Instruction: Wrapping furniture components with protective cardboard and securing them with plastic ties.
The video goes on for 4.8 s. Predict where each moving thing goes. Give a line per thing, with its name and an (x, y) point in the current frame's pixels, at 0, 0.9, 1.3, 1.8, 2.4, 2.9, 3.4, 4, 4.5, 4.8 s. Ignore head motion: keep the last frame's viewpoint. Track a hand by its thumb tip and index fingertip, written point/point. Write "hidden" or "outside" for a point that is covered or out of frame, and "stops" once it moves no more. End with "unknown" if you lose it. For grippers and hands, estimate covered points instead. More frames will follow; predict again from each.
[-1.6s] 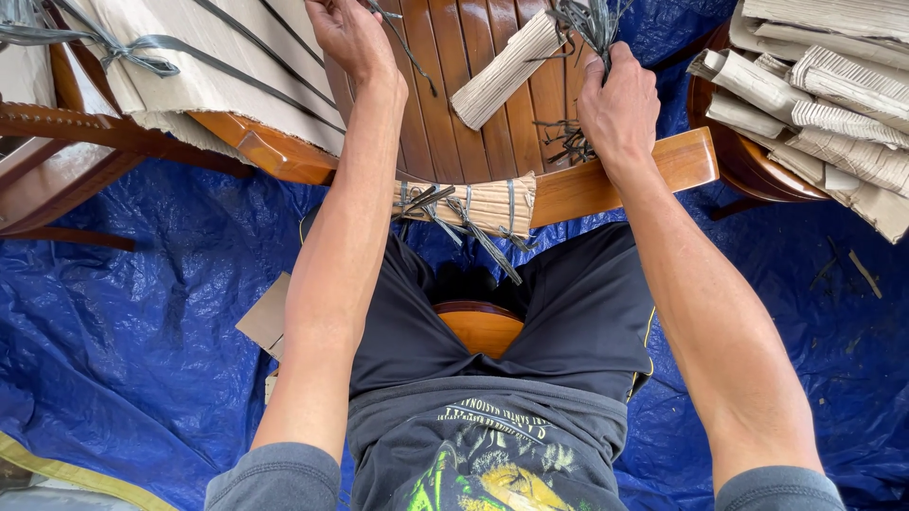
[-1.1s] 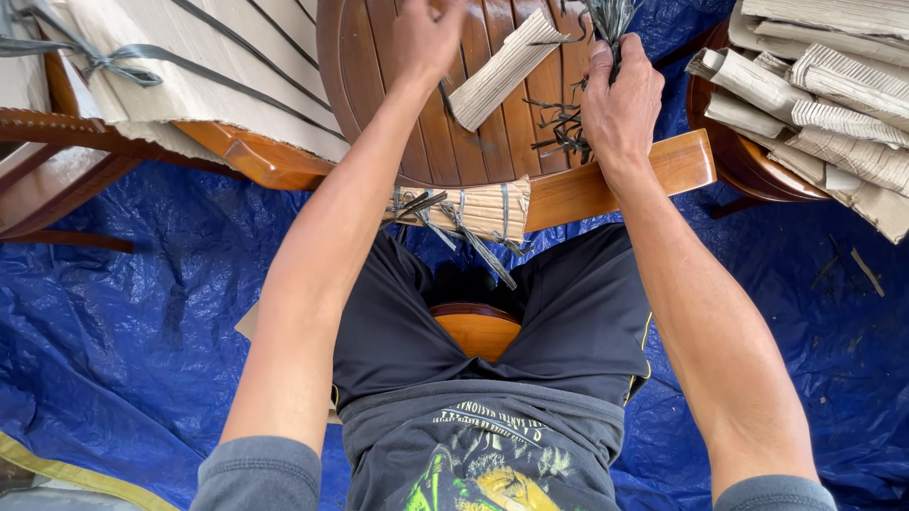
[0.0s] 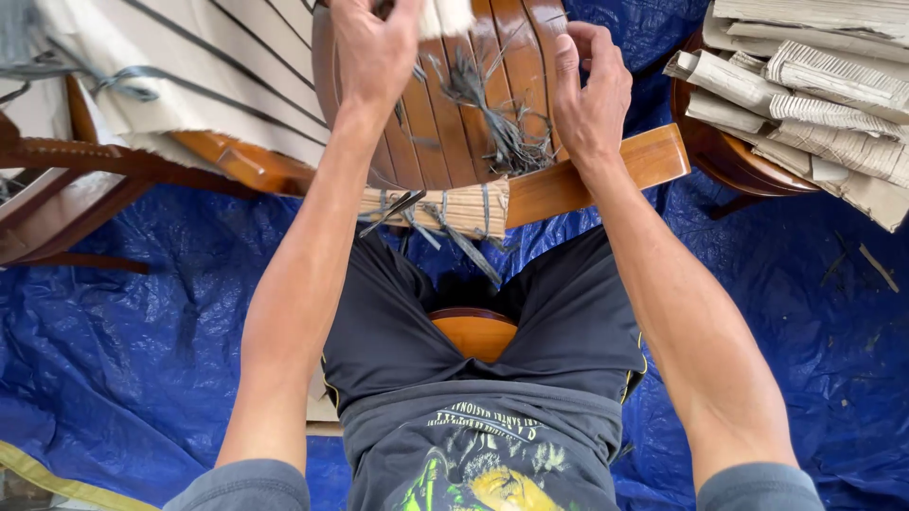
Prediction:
pale corrugated cardboard piece: (446, 14) (663, 212) (664, 210) (634, 210) (624, 225) (622, 217) (619, 214) (622, 203) stops
dark plastic tie: hidden (493, 179) (491, 176) (486, 170) (493, 186) (491, 189) (512, 201) hidden hidden hidden
left hand: outside/(416, 0) (520, 188)/(508, 185) (517, 193)/(500, 187) (514, 187)/(499, 180) (520, 213)/(516, 187) (514, 207)/(508, 186) (545, 214)/(546, 181) (578, 219)/(557, 173) stops
right hand: (562, 41)/(573, 26) (706, 181)/(725, 166) (700, 181)/(730, 164) (671, 183)/(690, 168) (634, 188)/(636, 177) (646, 186)/(624, 190) (640, 189)/(610, 201) (658, 211)/(721, 173) (644, 192)/(643, 148) (638, 195)/(644, 143)

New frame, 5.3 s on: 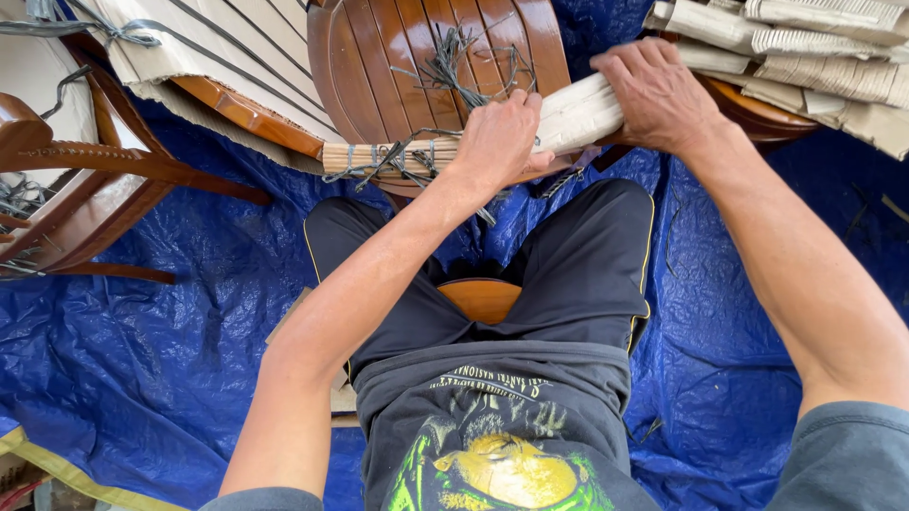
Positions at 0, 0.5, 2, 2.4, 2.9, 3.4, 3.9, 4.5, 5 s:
pale corrugated cardboard piece: (585, 111) (598, 110) (606, 107) (604, 113) (606, 111) (610, 118) (598, 128) (607, 118) (605, 114)
dark plastic tie: hidden (534, 188) (572, 232) (564, 209) (557, 215) (571, 193) (575, 177) (595, 106) (603, 130)
left hand: (551, 161)/(524, 112) (576, 160)/(568, 122) (607, 135)/(589, 73) (607, 147)/(581, 89) (592, 152)/(573, 98) (591, 146)/(572, 102) (574, 92)/(566, 103) (586, 94)/(579, 91) (587, 102)/(584, 98)
right hand: (606, 133)/(600, 60) (608, 199)/(621, 145) (571, 239)/(560, 234) (566, 206)/(557, 205) (584, 159)/(578, 164) (610, 142)/(578, 159) (609, 139)/(580, 165) (589, 153)/(590, 172) (587, 144)/(603, 155)

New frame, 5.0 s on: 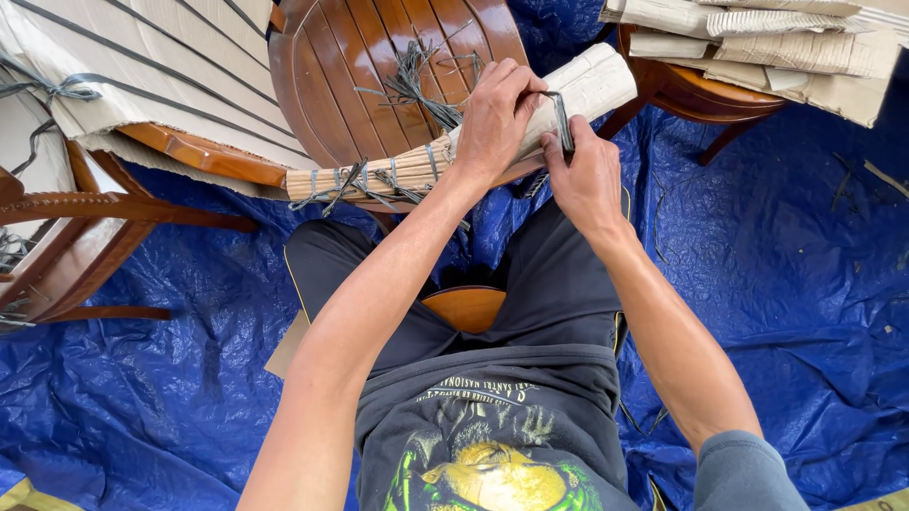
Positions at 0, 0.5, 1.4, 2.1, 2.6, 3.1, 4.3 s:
dark plastic tie: (561, 119) (542, 135) (537, 102) (564, 121) (551, 140) stops
left hand: (540, 93)/(536, 89) (541, 114)/(545, 104) (541, 110)/(532, 105) (550, 84)/(560, 73) (542, 106)/(525, 113) (537, 97)/(527, 101) (533, 83)/(526, 90)
right hand: (547, 136)/(565, 144) (559, 105)/(560, 114) (542, 120)/(545, 115) (540, 119)/(532, 127) (553, 127)/(556, 118) (549, 137)/(557, 136) (550, 140)/(550, 135)

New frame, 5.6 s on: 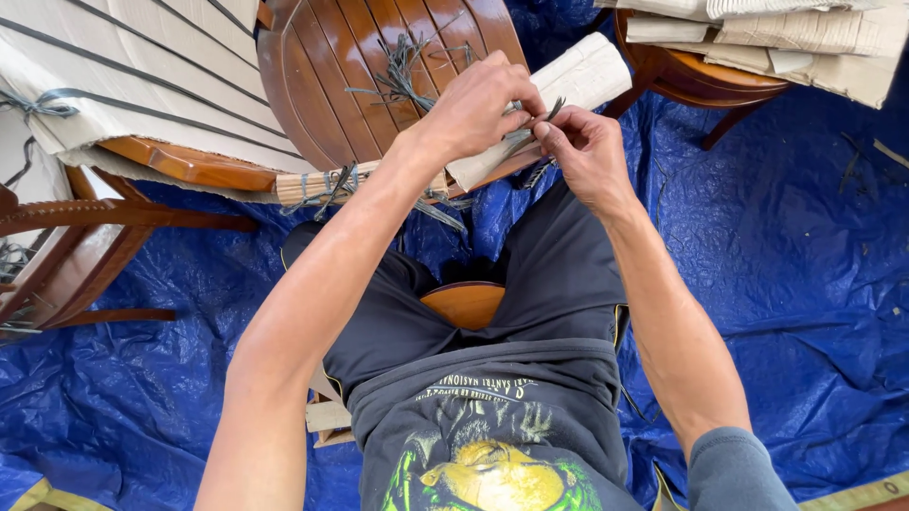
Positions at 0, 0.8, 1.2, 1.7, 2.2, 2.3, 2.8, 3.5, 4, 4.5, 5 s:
bundle of dark plastic ties: (405, 78) (405, 78) (405, 78) (405, 78) (405, 78) (405, 78) (417, 62) outside (359, 2) (357, 41) (355, 59)
dark plastic tie: (540, 125) (539, 124) (549, 132) (544, 143) (542, 114) stops
dark plastic tie: hidden hidden hidden hidden hidden hidden hidden hidden (483, 12) (697, 106) (518, 186)
left hand: (526, 112)/(534, 106) (530, 106)/(531, 101) (528, 113)/(540, 110) (529, 105)/(526, 99) (422, 36)/(425, 29) (408, 50)/(414, 38) (409, 105)/(413, 99) outside (373, 24)/outside unknown
right hand: (539, 123)/(537, 133) (538, 119)/(552, 115) (548, 127)/(556, 122) (539, 151)/(546, 148) outside/(558, 7) outside/(540, 7) outside/(532, 6) outside (483, 24)/(494, 17) (692, 120)/(670, 137) (526, 184)/(515, 193)

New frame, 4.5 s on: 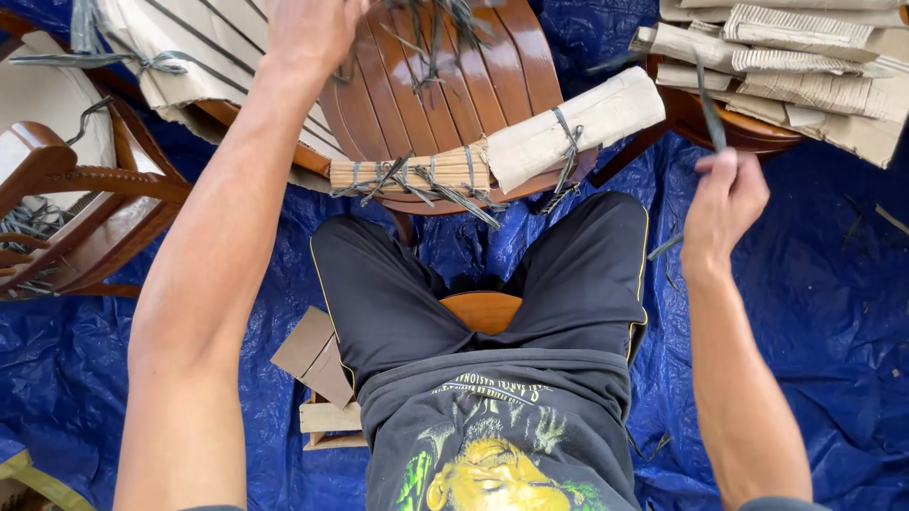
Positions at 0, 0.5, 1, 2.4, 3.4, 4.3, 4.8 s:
bundle of dark plastic ties: (420, 45) (406, 66) stops
dark plastic tie: (716, 139) (538, 201) (523, 215) (539, 100) (538, 151) (538, 138) (552, 169)
right hand: (711, 151)/(689, 165) (548, 200)/(537, 208) (540, 149)/(539, 157) (561, 190)/(548, 197) (550, 154)/(553, 147) (552, 166)/(548, 145) (559, 161)/(560, 149)

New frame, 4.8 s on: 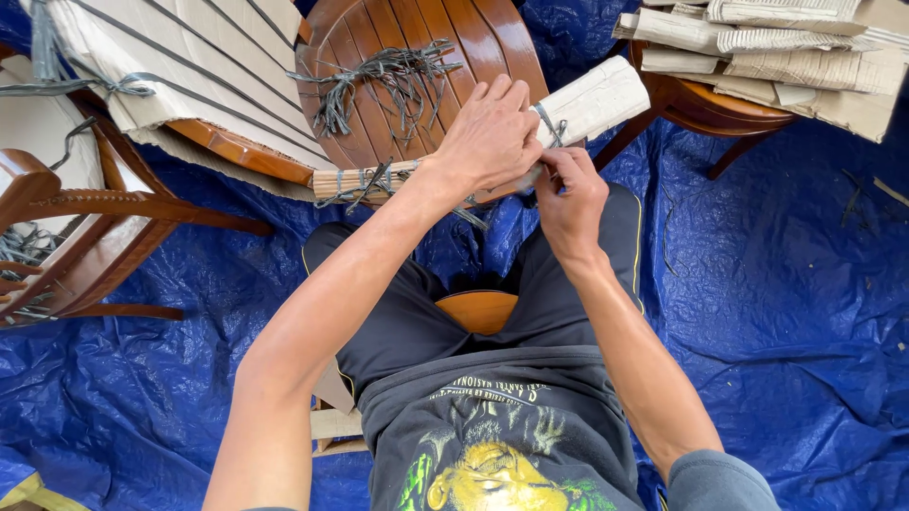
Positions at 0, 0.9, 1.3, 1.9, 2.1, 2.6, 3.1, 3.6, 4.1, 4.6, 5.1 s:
bundle of dark plastic ties: (381, 74) (381, 74) (381, 74) (381, 74) (381, 74) (381, 74) (381, 74) (381, 74) (374, 67) outside outside
dark plastic tie: (534, 170) (530, 168) (521, 140) (536, 161) (537, 163) (536, 159) (525, 154) (528, 145) stops
left hand: (530, 136)/(520, 136) (515, 115)/(496, 119) (530, 190)/(525, 176) (528, 152)/(540, 142) (529, 160)/(533, 146) (531, 142)/(538, 141) (509, 116)/(509, 116) (394, 74)/(395, 62) (358, 112)/(360, 102) (428, 43)/(420, 37) (445, 1)/outside
right hand: (539, 163)/(539, 151) (537, 189)/(544, 198) (531, 160)/(533, 161) (536, 164)/(534, 159) (536, 166)/(540, 159) (536, 155)/(549, 156) (534, 180)/(545, 175) (557, 30)/(564, 41) (542, 39)/(554, 57) (546, 41)/(557, 40) (567, 34)/outside

